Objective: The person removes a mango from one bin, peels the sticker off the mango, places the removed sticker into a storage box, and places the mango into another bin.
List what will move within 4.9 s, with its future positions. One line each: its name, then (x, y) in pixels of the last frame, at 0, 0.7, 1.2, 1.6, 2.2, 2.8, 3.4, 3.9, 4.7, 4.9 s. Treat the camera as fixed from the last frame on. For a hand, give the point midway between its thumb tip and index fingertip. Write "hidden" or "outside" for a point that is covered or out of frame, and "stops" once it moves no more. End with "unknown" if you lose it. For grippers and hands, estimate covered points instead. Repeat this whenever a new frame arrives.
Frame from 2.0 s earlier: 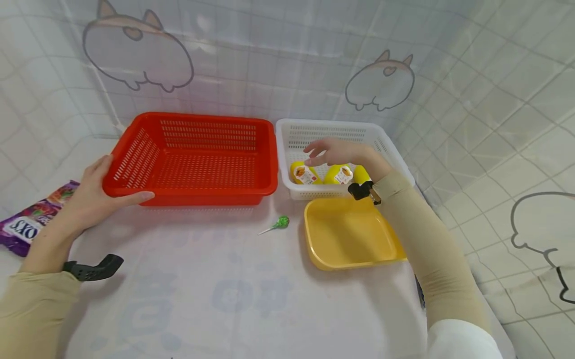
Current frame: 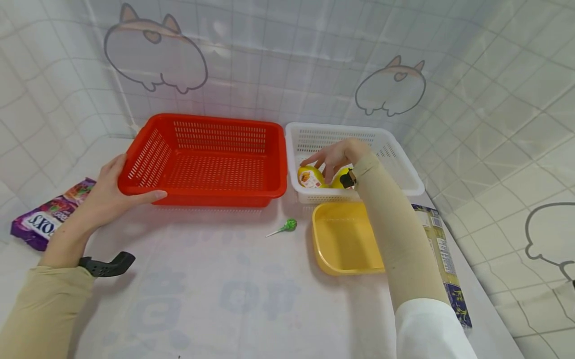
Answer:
yellow mango: (313, 178) (313, 178) (313, 179) (313, 179) (313, 176) (312, 174) (313, 171) (316, 166) (321, 158) (322, 154)
white fruit sticker: (309, 179) (308, 180) (307, 181) (307, 181) (308, 179) (307, 177) (307, 173) (310, 167) (315, 155) (317, 152)
right hand: (305, 173) (297, 173) (299, 174) (299, 173) (300, 170) (301, 167) (303, 162) (309, 156) (313, 147) (317, 143)

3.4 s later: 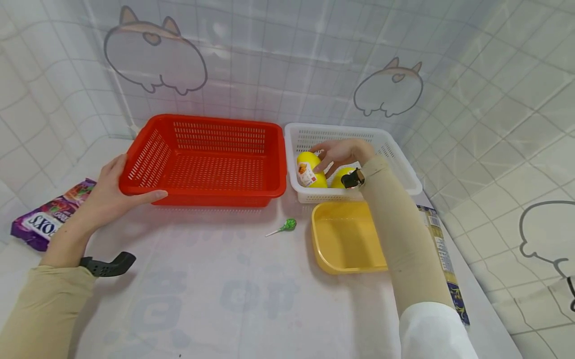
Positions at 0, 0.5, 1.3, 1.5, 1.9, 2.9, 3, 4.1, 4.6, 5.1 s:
yellow mango: (312, 172) (314, 167) (319, 158) (321, 155) (320, 154) (307, 172) (302, 175) (265, 220) (257, 237) (255, 243)
white fruit sticker: (305, 174) (309, 168) (314, 156) (315, 153) (315, 151) (300, 169) (295, 172) (258, 220) (250, 238) (249, 245)
right hand: (302, 162) (307, 157) (312, 148) (315, 144) (316, 144) (303, 159) (299, 163) (261, 208) (252, 225) (250, 230)

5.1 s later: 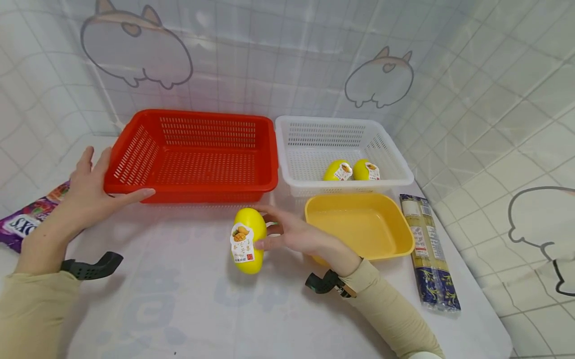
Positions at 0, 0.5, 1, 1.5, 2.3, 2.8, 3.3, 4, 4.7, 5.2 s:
yellow mango: (248, 240) (247, 243) (248, 242) (248, 245) (259, 260) stops
white fruit sticker: (242, 242) (240, 244) (242, 241) (242, 244) (255, 258) (256, 259) stops
left hand: (119, 166) (207, 214) (236, 242) (242, 245) (251, 259) stops
right hand: (242, 228) (241, 229) (243, 229) (248, 224) (260, 234) (258, 247) (258, 247) (256, 245) stops

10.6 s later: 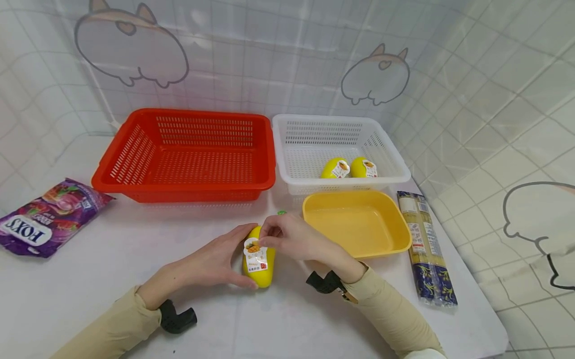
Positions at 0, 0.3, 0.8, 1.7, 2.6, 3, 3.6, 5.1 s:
white fruit sticker: (255, 255) (256, 255) (255, 256) (270, 236) (280, 230) (288, 227) (300, 221) (321, 228)
right hand: (252, 246) (251, 248) (251, 248) (265, 226) (273, 222) (282, 218) (294, 214) (315, 220)

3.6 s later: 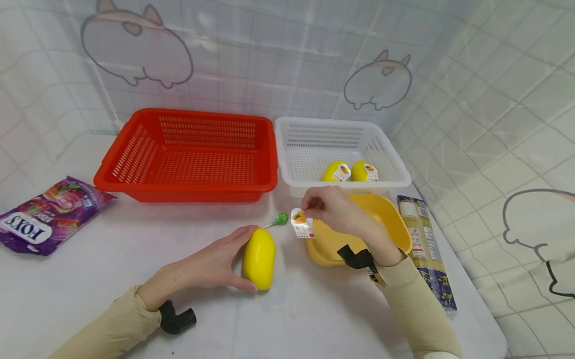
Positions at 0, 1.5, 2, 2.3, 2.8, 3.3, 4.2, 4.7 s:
white fruit sticker: (302, 223) (322, 231) stops
right hand: (297, 216) (316, 223) (317, 224) (314, 223) (318, 223) (316, 228) (315, 225) (317, 223)

